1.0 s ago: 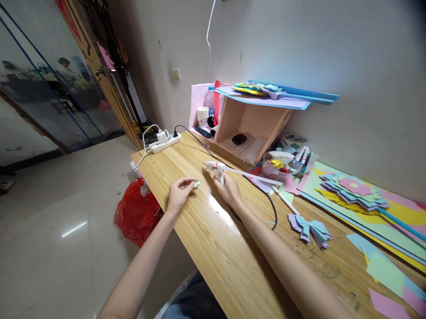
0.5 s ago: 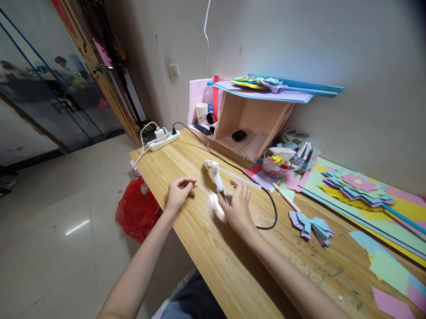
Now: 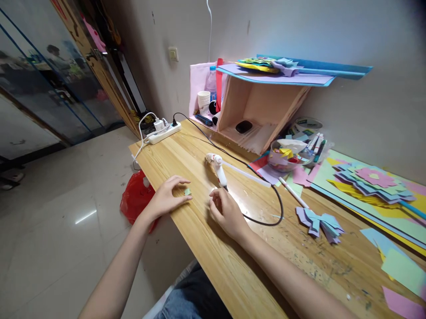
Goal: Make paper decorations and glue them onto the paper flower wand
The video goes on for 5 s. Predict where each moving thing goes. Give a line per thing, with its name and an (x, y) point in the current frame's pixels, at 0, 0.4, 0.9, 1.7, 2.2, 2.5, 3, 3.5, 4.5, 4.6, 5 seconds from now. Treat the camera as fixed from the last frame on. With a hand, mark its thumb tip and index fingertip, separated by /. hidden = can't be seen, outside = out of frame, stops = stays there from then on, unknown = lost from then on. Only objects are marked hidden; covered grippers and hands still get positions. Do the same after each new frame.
small green paper piece: (188, 191) (188, 192) (190, 193) (202, 187) (215, 192) (213, 193) (211, 197) (213, 193) stops
left hand: (192, 196)/(191, 185) (190, 196)/(192, 190) (191, 192)/(190, 190) (199, 191)/(201, 189) (208, 199)/(214, 196) (207, 198)/(213, 197) (211, 187)/(214, 202) (213, 189)/(213, 195) (211, 191)/(210, 191) (212, 191)/(211, 192) (211, 190)/(207, 189)
right hand: (213, 201)/(211, 199) (214, 203)/(212, 199) (216, 201)/(213, 199) (216, 197)/(215, 195) (222, 196)/(217, 194) (223, 198)/(215, 196) (221, 203)/(215, 203) (219, 194)/(216, 193) (218, 197)/(217, 196) stops

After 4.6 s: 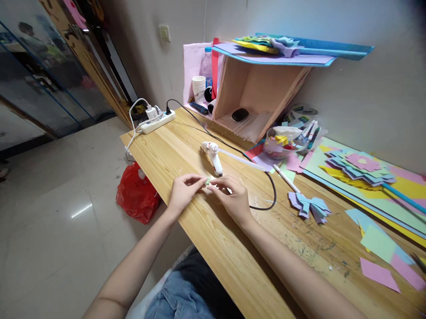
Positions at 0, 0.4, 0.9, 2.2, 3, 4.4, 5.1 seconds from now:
white hot glue gun: (214, 154) (214, 154) (214, 154) (215, 171) stops
small green paper piece: (208, 181) (205, 182) (188, 162) stops
left hand: (207, 179)/(207, 180) (206, 178)/(202, 177) (189, 162)/(185, 159) stops
right hand: (212, 187)/(211, 186) (213, 188)/(209, 188) (218, 180)/(216, 184) (214, 184)/(209, 182) (214, 186)/(216, 192) stops

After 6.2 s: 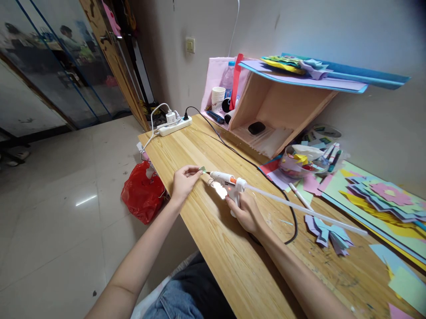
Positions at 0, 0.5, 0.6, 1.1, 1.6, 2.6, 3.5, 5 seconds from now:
white hot glue gun: (232, 183) (232, 166) (231, 162) (236, 163) stops
small green paper piece: (203, 169) (208, 170) (218, 173) (334, 226) (345, 248) (346, 251) (346, 252) (338, 252)
left hand: (204, 172)/(200, 169) (208, 173)/(203, 169) (217, 176)/(211, 171) (355, 237)/(334, 224) (353, 253)/(334, 244) (352, 257)/(338, 249) (354, 261)/(338, 252) (344, 258)/(333, 252)
right hand: (228, 197)/(226, 200) (228, 178)/(226, 178) (226, 170)/(224, 170) (319, 234)/(315, 230) (347, 258)/(352, 251) (347, 259)/(346, 257) (354, 258)/(348, 258) (346, 256)/(340, 256)

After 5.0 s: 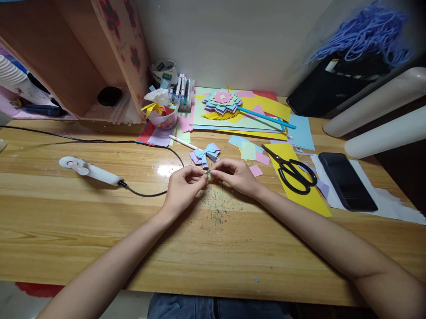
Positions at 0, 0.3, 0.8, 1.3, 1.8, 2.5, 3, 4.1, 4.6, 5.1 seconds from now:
small green paper piece: (208, 175) (207, 171) (207, 176) (208, 175) (205, 173) (205, 169) (204, 169) (202, 168) (200, 165) (198, 166)
left hand: (210, 177)/(207, 177) (208, 176)/(205, 176) (211, 179)/(208, 178) (210, 178)/(206, 178) (207, 176)/(203, 176) (205, 173)/(201, 174) (205, 173)/(201, 173) (204, 170)/(200, 172) (201, 168)/(200, 170) (193, 172)/(199, 171)
right hand: (211, 174)/(212, 175) (215, 167)/(215, 169) (211, 176)/(212, 177) (211, 174)/(210, 176) (215, 168)/(216, 170) (216, 167)/(213, 172) (214, 169)/(216, 174) (213, 170)/(216, 170) (176, 80)/(172, 82) (198, 159)/(202, 172)

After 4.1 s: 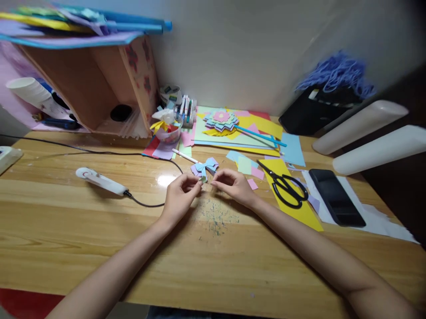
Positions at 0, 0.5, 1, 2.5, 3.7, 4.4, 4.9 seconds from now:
small green paper piece: (202, 181) (200, 178) (199, 179) (201, 178) (53, 214) (46, 214) (49, 211)
left hand: (204, 183)/(200, 184) (201, 181)/(200, 183) (194, 184)/(200, 184) (201, 180)/(201, 183) (54, 218)/(55, 218) (42, 214)/(54, 211) (45, 212)/(58, 210)
right hand: (212, 183)/(215, 183) (182, 106)/(180, 108) (199, 173)/(202, 184) (202, 179)/(205, 182) (149, 206)/(156, 206) (99, 195)/(110, 199) (102, 201)/(110, 203)

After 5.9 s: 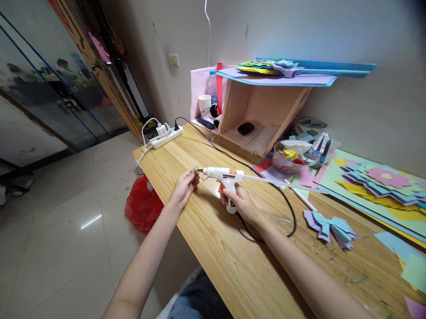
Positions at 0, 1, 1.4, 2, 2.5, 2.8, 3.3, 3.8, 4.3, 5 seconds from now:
white hot glue gun: (226, 180) (225, 180) (226, 180) (223, 168) stops
small green paper piece: (196, 168) (196, 168) (197, 168) (191, 170) (264, 208) (335, 236) (332, 239) stops
left hand: (198, 171)/(198, 172) (197, 172)/(197, 172) (196, 170)/(196, 171) (191, 170)/(191, 174) (264, 206)/(259, 209) (333, 235)/(319, 235) (337, 248)/(323, 248) (336, 249)/(325, 247) (339, 245)/(330, 247) (341, 244)/(324, 241)
right hand: (223, 189)/(223, 192) (222, 191)/(221, 193) (221, 191)/(221, 194) (222, 179)/(221, 179) (276, 204)/(273, 201) (349, 240)/(354, 237) (342, 244)/(352, 243) (336, 245)/(342, 242) (336, 249)/(338, 253) (337, 250)/(332, 253)

